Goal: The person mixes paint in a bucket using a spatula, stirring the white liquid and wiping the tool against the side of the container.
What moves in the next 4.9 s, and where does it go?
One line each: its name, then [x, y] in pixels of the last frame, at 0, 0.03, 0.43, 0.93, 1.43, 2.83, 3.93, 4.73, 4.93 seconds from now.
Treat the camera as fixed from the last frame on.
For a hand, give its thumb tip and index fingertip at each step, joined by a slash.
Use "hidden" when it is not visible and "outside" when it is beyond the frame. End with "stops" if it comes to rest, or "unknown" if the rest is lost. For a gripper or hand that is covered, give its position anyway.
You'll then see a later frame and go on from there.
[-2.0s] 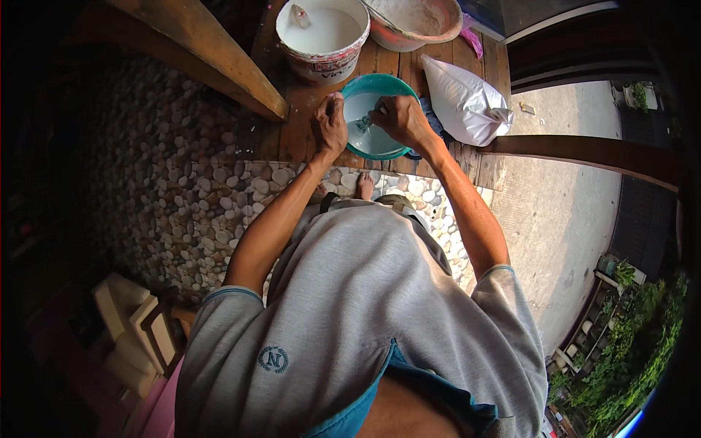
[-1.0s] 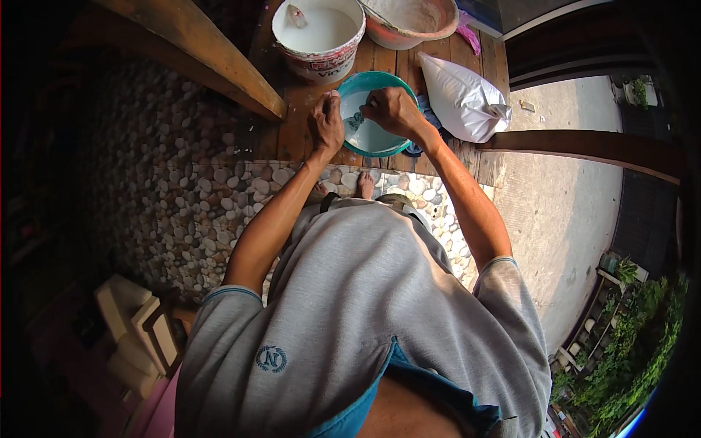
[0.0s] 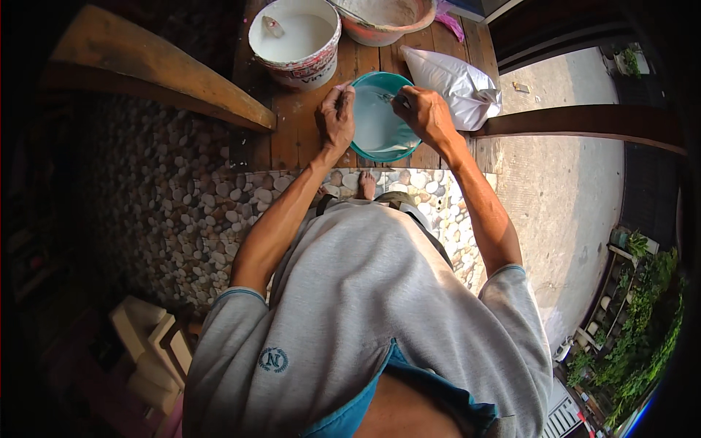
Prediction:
metal spatula: [392, 100] [395, 100] [403, 130] [409, 106] [396, 104] [380, 126] [382, 108] [393, 134] [406, 118]
left hand: [347, 88]/[351, 87] [353, 87]/[357, 85] [369, 85]/[369, 80] [370, 88]/[373, 85] [364, 88]/[367, 83] [357, 91]/[361, 87] stops
right hand: [394, 105]/[404, 104] [398, 106]/[409, 104] [409, 130]/[421, 139] [409, 101]/[417, 107] [398, 104]/[406, 109] [386, 125]/[392, 127] [388, 107]/[394, 108] [397, 131]/[403, 136] [409, 115]/[415, 123]

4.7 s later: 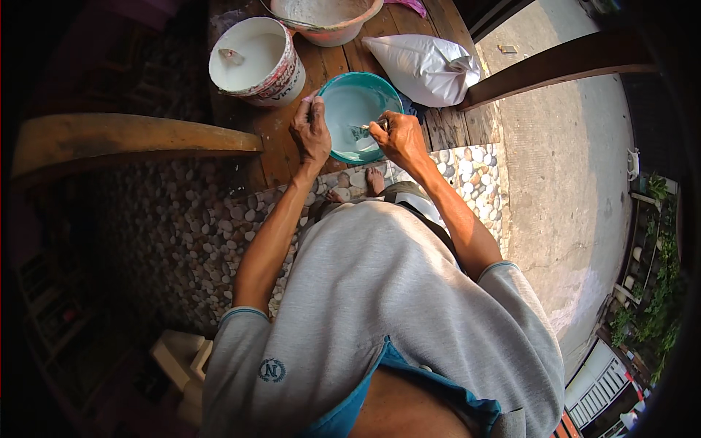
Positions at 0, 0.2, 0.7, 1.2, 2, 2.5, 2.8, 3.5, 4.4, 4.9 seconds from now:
metal spatula: [369, 128] [378, 109] [345, 118] [379, 108] [351, 118] [385, 116] [358, 126] [363, 114] [364, 125] [387, 113]
right hand: [371, 124]/[381, 128] [380, 105]/[389, 111] [349, 122]/[363, 125] [376, 106]/[388, 108] [358, 122]/[369, 120] [387, 114]/[398, 112] [364, 124]/[376, 128] [366, 114]/[376, 117] [365, 124]/[380, 130] [385, 113]/[399, 114]

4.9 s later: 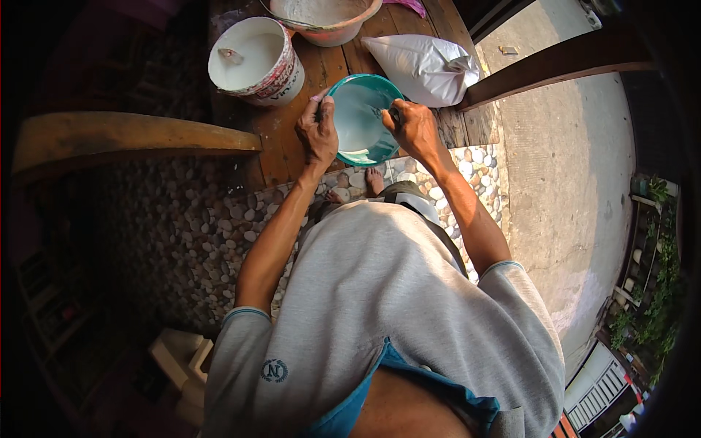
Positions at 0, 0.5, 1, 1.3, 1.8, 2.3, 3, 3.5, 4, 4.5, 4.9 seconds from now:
metal spatula: [384, 113] [348, 111] [372, 127] [353, 104] [370, 129] [387, 109] [351, 140] [376, 115] [381, 108] [350, 128] [378, 111]
right hand: [382, 112]/[396, 113] [352, 107]/[363, 111] [376, 125]/[387, 129] [358, 99]/[367, 102] [374, 124]/[384, 126] [388, 102]/[397, 110] [356, 147]/[364, 140] [376, 116]/[388, 116] [383, 110]/[389, 107] [354, 127]/[367, 132] [377, 112]/[389, 116]

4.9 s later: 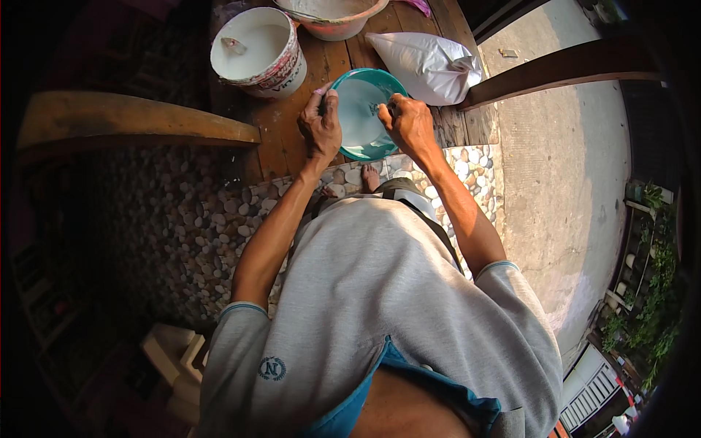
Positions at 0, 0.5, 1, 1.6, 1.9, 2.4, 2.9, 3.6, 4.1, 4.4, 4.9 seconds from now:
teal plastic bucket: [367, 114] [366, 116] [361, 114] [338, 106] stops
metal spatula: [382, 107] [377, 98] [360, 112] [374, 113] [367, 118] [369, 117] [359, 124] [343, 123] [326, 127] [315, 126] [315, 126]
left hand: [332, 92]/[333, 87] [329, 93]/[331, 86] [321, 93]/[324, 87] [287, 94]/[297, 96] [290, 95]/[298, 97] [294, 97]/[302, 100] [293, 104]/[302, 108] [314, 182]/[316, 183] [331, 131]/[345, 139] [329, 131]/[339, 138] [326, 142]/[335, 150]
right hand: [381, 107]/[393, 112] [378, 93]/[387, 98] [369, 106]/[378, 109] [403, 124]/[408, 119] [400, 143]/[409, 136] [396, 146]/[398, 134] [387, 151]/[389, 139] [369, 145]/[373, 136] [345, 141]/[350, 132] [326, 169]/[336, 139] [323, 93]/[332, 74]

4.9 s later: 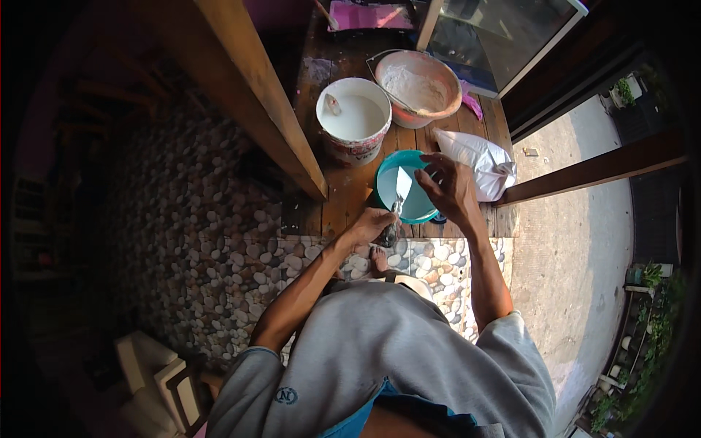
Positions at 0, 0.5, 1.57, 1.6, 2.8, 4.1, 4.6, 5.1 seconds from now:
metal spatula: [400, 199] [401, 198] [414, 186] [414, 186] [408, 193] stops
left hand: [396, 215]/[399, 224] [379, 219]/[382, 228] [397, 202]/[394, 206] [398, 201]/[394, 205] [218, 275]/[212, 255] [159, 159]/[157, 164] [216, 58]/[217, 61] outside
right hand: [419, 175]/[424, 161] [441, 218]/[439, 213] [432, 247]/[432, 244] [432, 247]/[432, 244] [279, 271]/[279, 266] [194, 124]/[199, 128] [232, 83]/[236, 87] [245, 70]/[242, 78]

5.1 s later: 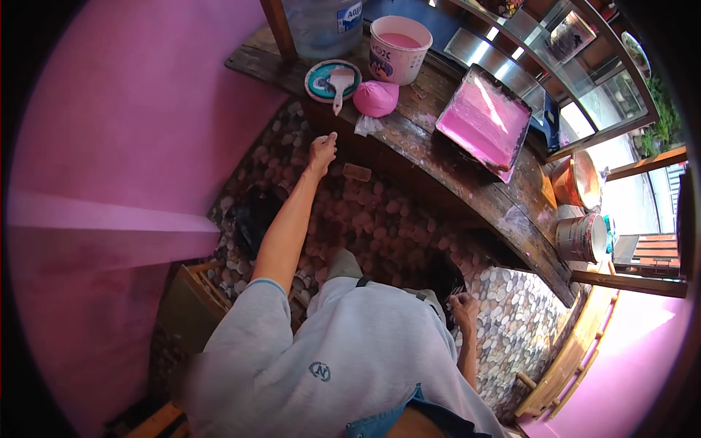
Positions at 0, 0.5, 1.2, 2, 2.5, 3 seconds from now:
white-handled paint brush: [341, 87] [339, 79] [382, 96] [331, 85] stops
left hand: [335, 131]/[335, 137] [337, 112]/[341, 113] [355, 139]/[361, 135] [318, 109]/[323, 110] [333, 153]/[331, 160] [397, 220]/[406, 217]
right hand: [452, 296]/[454, 302] [416, 289]/[417, 295] [402, 281]/[403, 284] [407, 278]/[407, 280] [430, 293]/[429, 299] [450, 336]/[448, 337]

